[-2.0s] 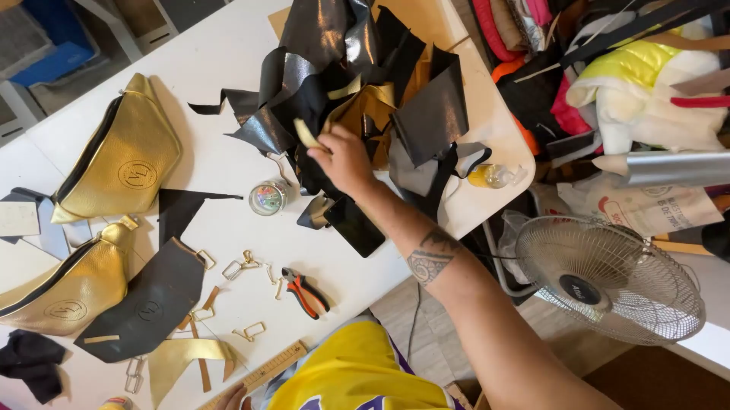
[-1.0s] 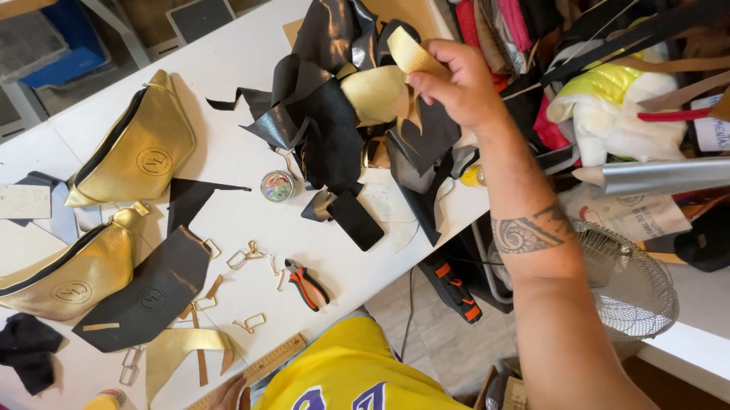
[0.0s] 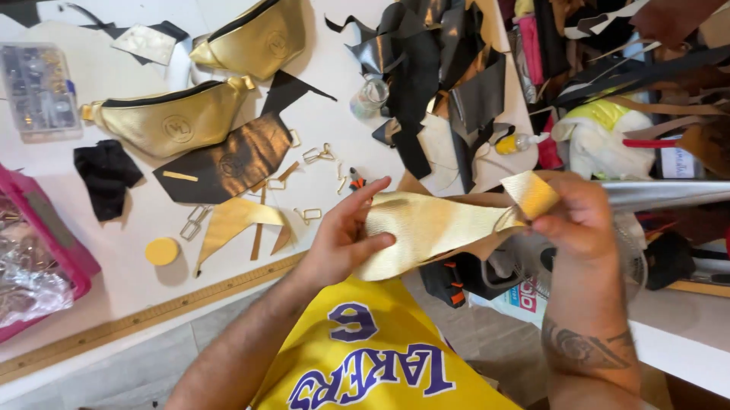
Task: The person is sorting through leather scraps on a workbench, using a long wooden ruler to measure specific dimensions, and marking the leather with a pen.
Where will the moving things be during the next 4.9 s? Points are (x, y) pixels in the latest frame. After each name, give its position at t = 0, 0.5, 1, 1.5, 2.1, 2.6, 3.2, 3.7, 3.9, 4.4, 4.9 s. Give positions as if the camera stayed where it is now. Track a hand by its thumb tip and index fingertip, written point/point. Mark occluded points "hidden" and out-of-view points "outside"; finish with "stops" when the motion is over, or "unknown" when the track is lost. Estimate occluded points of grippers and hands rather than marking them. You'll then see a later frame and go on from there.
large gold leather scrap with tan back: (428, 231) (278, 234) (270, 209) (272, 199) (346, 230) (378, 219) (441, 227) (447, 209) (401, 234) (117, 409) (149, 296)
small gold leather strip: (529, 194) (347, 160) (387, 160) (409, 149) stops
long wooden ruler: (148, 317) (148, 317) (148, 317) (148, 317) (148, 317) (148, 317) (46, 383) outside outside outside outside
left hand: (394, 241)/(389, 180) (263, 242)/(268, 228) (265, 223)/(273, 195) (271, 212)/(252, 189) (352, 230)/(352, 222) (231, 311)/(223, 299) (170, 323)/(175, 317) outside outside outside outside
right hand: (538, 222)/(526, 216) (350, 214)/(351, 208) (441, 147)/(438, 150) (456, 95)/(462, 81) (403, 227)/(368, 200) (391, 217)/(386, 217) (500, 215)/(499, 167) (438, 187)/(456, 174) (431, 204)/(401, 163) (145, 389)/(118, 362) (191, 280)/(195, 268)

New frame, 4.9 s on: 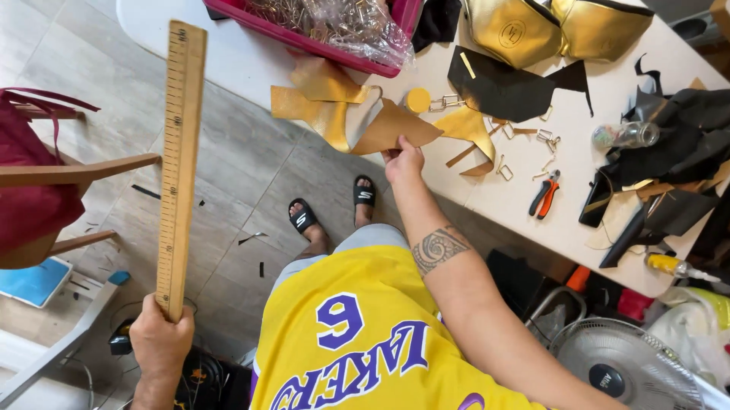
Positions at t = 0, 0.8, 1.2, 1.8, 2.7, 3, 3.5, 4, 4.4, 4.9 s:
large gold leather scrap with tan back: (365, 120) (346, 93) (346, 93) (346, 93) (346, 93) (346, 93) (346, 93) (350, 77) outside outside
long wooden ruler: (176, 216) (220, 170) outside outside outside outside outside outside outside outside
pink plastic bin of metal hardware: (319, 27) (319, 27) outside (337, 31) outside outside outside outside hidden hidden
left hand: (181, 309)/(166, 309) (229, 298)/(213, 295) (170, 167)/(170, 166) outside outside outside outside outside outside outside
right hand: (401, 136)/(407, 131) (431, 54)/(432, 49) (403, 2)/(411, 3) (390, 25)/(405, 22) outside outside (417, 8)/(418, 3) (392, 57)/(401, 44) outside outside

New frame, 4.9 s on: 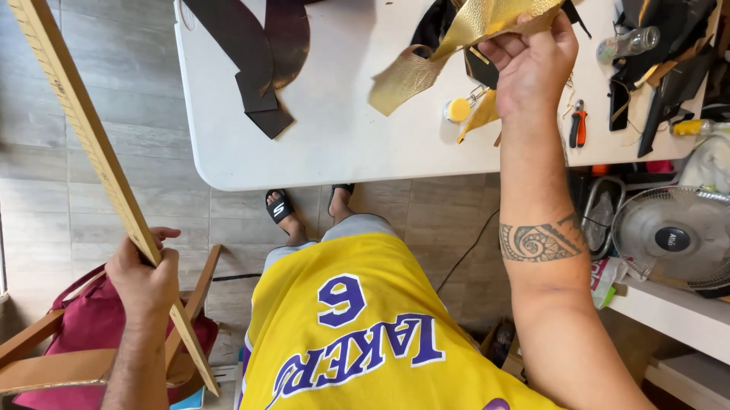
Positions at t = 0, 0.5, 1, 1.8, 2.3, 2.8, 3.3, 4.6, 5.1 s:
large gold leather scrap with tan back: (468, 32) (463, 10) (477, 13) (354, 118) (362, 110) (362, 110) (362, 105) (369, 40) (330, 94)
long wooden ruler: (123, 205) (133, 194) (154, 194) (203, 192) (261, 190) (406, 158) (429, 167) (387, 174) (384, 180)
left hand: (164, 254)/(164, 250) (172, 250)/(181, 234) (187, 242)/(191, 232) (224, 249)/(224, 241) (262, 244)/(246, 238) (386, 220)/(361, 205) (337, 122)/(328, 91) (341, 74)/(363, 55) (307, 100)/(283, 83)
right hand: (524, 15)/(530, 8) (479, 22)/(471, 9) (489, 33)/(509, 2) (362, 161)/(354, 148) (376, 161)/(381, 148) (402, 145)/(393, 146) (418, 165)/(408, 165) (383, 166)/(374, 170) (378, 173)/(371, 175)

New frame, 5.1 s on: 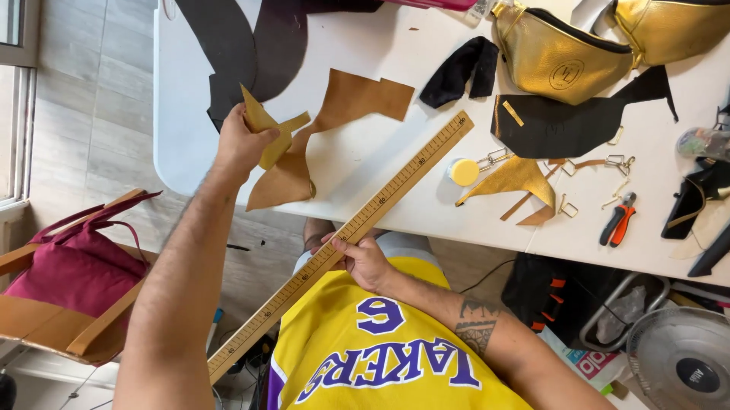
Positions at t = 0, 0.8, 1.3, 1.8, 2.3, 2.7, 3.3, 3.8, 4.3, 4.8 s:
large gold leather scrap with tan back: (308, 134) (322, 142) (296, 147) (313, 154) (324, 155) stops
long wooden ruler: (336, 248) (269, 227) (189, 114) (231, 116) (233, 133) (231, 133) (221, 131) (238, 115) (241, 111) (236, 103)
left hand: (279, 136)/(258, 109) (286, 239)/(286, 197) (168, 115)/(168, 107) (180, 107)/(175, 107) (183, 132)/(179, 126) (180, 131)/(170, 125) (184, 127)/(177, 125) (181, 135)/(185, 123) (188, 123)/(194, 106) (320, 124)/(311, 97)
right hand: (333, 239)/(325, 238) (321, 194)/(311, 188) (288, 157)/(310, 128) (289, 177)/(310, 145) (297, 183)/(315, 150) (299, 179)/(314, 151) (326, 150)/(359, 115) (332, 141)/(362, 102) (333, 139)/(363, 100) (334, 135)/(357, 97)

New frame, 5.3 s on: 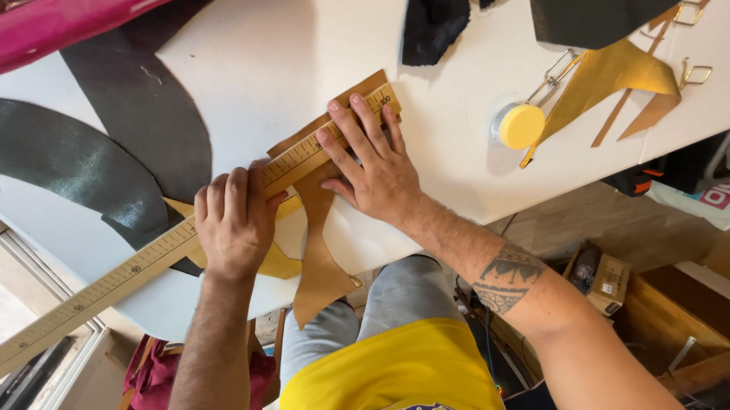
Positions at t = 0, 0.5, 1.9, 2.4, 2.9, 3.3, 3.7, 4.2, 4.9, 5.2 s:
long wooden ruler: (182, 239) (174, 243) (191, 236) (190, 234) (179, 239) (187, 235) (187, 237) (180, 239) (225, 218) (288, 189)
left hand: (287, 190)/(257, 163) (287, 189)/(256, 162) (289, 190)/(257, 165) (289, 192)/(256, 164) (286, 191)/(255, 166) (287, 193)/(256, 166) (288, 191)/(257, 163) (286, 190)/(256, 161) (344, 190)/(330, 159) (350, 162)/(328, 164)
right hand: (316, 185)/(312, 131) (336, 210)/(333, 174) (342, 218)/(342, 181) (343, 218)/(341, 182) (340, 218)/(338, 183) (341, 219)/(340, 183) (342, 221)/(340, 184) (332, 214)/(348, 151) (352, 209)/(361, 148) (428, 210)/(420, 182)

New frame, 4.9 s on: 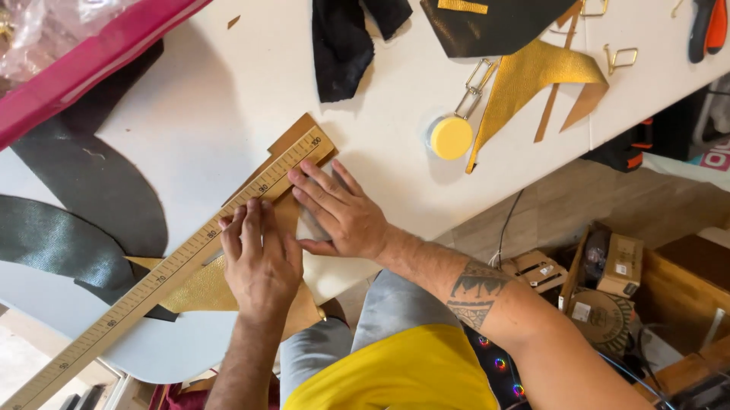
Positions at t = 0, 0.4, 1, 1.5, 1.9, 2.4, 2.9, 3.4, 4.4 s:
long wooden ruler: (165, 273) (228, 235) (307, 159) (239, 223) (215, 249) (243, 208) (124, 329) (123, 316) (144, 291)
left hand: (285, 226)/(267, 201) (290, 199)/(270, 204) (307, 176)/(297, 193) (282, 184)/(279, 188) (293, 189)/(275, 194) (287, 198)/(269, 203) (296, 191)/(277, 190) (292, 188)/(275, 192) (291, 170)/(282, 161)
right hand: (291, 245)/(289, 188) (360, 236)/(349, 211) (643, 118)/(633, 115) (613, 121)/(608, 119) (566, 123)/(565, 122) (571, 110)/(565, 110) (376, 222)/(366, 196) (312, 160)/(293, 134) (297, 269)/(287, 244)

